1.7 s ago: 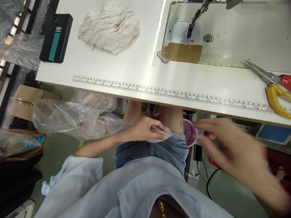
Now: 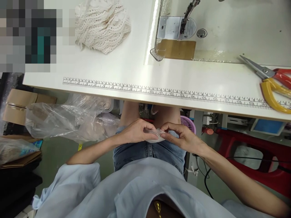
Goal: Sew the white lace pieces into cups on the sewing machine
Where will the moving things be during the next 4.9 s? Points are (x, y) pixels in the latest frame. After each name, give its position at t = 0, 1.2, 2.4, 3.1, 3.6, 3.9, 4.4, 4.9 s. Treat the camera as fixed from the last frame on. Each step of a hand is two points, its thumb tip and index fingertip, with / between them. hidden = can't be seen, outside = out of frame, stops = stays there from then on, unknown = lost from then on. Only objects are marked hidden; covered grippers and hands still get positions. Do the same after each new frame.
white lace cup piece: (157, 136) (157, 136) (151, 134) (157, 131) (165, 130) (172, 129) (170, 135) (164, 137)
left hand: (158, 137)/(157, 137) (157, 137)/(154, 137) (159, 131)/(157, 130) (167, 120)/(160, 122) outside (161, 113)/(180, 103) (158, 121)/(165, 118) (159, 125)/(163, 113)
right hand: (161, 134)/(160, 135) (164, 137)/(164, 131) (164, 133)/(163, 134) (170, 129)/(168, 131) unknown

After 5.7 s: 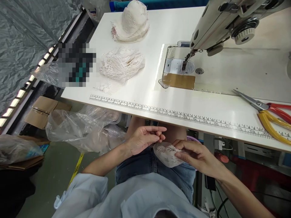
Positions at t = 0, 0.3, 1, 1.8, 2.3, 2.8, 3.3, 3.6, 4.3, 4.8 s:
white lace cup piece: (167, 154) (167, 153) (167, 153) (167, 154) (168, 149) (163, 146) (159, 150) (160, 153) (166, 149) (168, 150)
left hand: (163, 139)/(166, 129) (163, 138)/(165, 129) (161, 137)/(165, 128) (157, 127)/(163, 127) (169, 149)/(169, 143) (170, 147)/(169, 147) (170, 147)/(168, 147) (172, 149)/(170, 149) (174, 149)/(170, 147) (176, 150)/(172, 149)
right hand: (175, 153)/(173, 155) (175, 154)/(172, 155) (175, 153)/(173, 155) (175, 153)/(174, 155) (174, 148)/(172, 149) (176, 147)/(173, 141) (180, 141)/(180, 145) (173, 146)/(172, 147) (213, 158)/(212, 160) (189, 145)/(188, 148)

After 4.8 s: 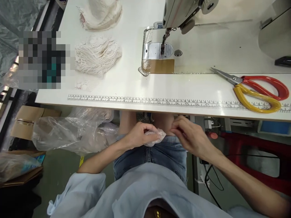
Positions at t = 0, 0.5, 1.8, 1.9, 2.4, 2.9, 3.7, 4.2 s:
white lace cup piece: (155, 137) (158, 136) (155, 136) (155, 136) (159, 135) (157, 139) (140, 125) (144, 81)
left hand: (162, 137)/(160, 136) (163, 135)/(160, 134) (162, 136)/(156, 138) (162, 135)/(157, 138) (163, 139)/(158, 141) (162, 142)/(158, 142) (148, 115)/(142, 119) (158, 59)/(155, 52)
right hand: (174, 129)/(174, 132) (171, 142)/(165, 132) (165, 133)/(167, 136) (166, 134)/(167, 136) (166, 135)/(169, 137) (161, 138)/(165, 141) (155, 111)/(169, 122) (171, 59)/(173, 64)

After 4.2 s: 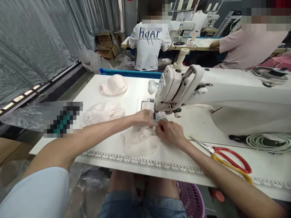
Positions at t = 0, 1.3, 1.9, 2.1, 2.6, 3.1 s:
white lace cup piece: (141, 140) (150, 132) (148, 127) (148, 126) (148, 126) (148, 123)
left hand: (152, 127)/(150, 123) (151, 119)/(152, 124) (147, 120)/(152, 122) (145, 119)/(151, 121) (145, 120)/(151, 121) (142, 117)/(150, 117)
right hand: (161, 125)/(162, 129) (161, 130)/(157, 128) (161, 129)/(156, 125) (161, 127)/(156, 124) stops

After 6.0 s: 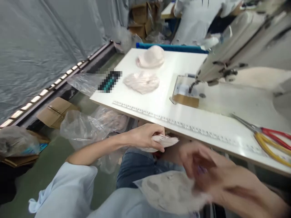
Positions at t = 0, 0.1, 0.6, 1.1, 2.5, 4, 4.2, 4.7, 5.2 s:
white lace cup piece: (163, 142) (165, 145) (166, 151) (168, 142) (172, 154) (168, 158) stops
sheer white lace cup piece: (170, 192) (167, 174) (175, 161) (175, 156) hidden hidden hidden hidden hidden
left hand: (167, 152)/(159, 140) (172, 154)/(165, 145) (170, 156)/(167, 151) (170, 145)/(168, 148) (175, 159)/(173, 158) (170, 162)/(165, 161) (168, 160)/(165, 160) (166, 161)/(162, 159) (165, 159)/(164, 161)
right hand: (192, 178)/(189, 177) (186, 164)/(181, 167) (178, 151)/(176, 155) (188, 165)/(183, 171) (177, 157)/(177, 158) (173, 164)/(170, 162) (173, 161)/(171, 163) stops

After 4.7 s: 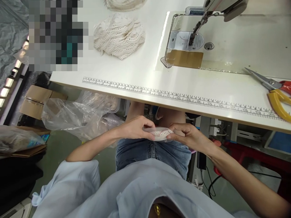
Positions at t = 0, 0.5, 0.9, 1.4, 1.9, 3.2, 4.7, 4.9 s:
left hand: (157, 139)/(153, 136) (155, 137)/(155, 138) (161, 139)/(157, 137) (159, 139)/(155, 138) (157, 137)/(156, 136) (160, 141)/(157, 139) (166, 139)/(163, 137) (162, 140)/(161, 137)
right hand: (167, 136)/(167, 138) (167, 136)/(166, 138) (162, 137)/(162, 139) (162, 138)/(162, 139) (162, 141)/(162, 138) (166, 137)/(162, 138) stops

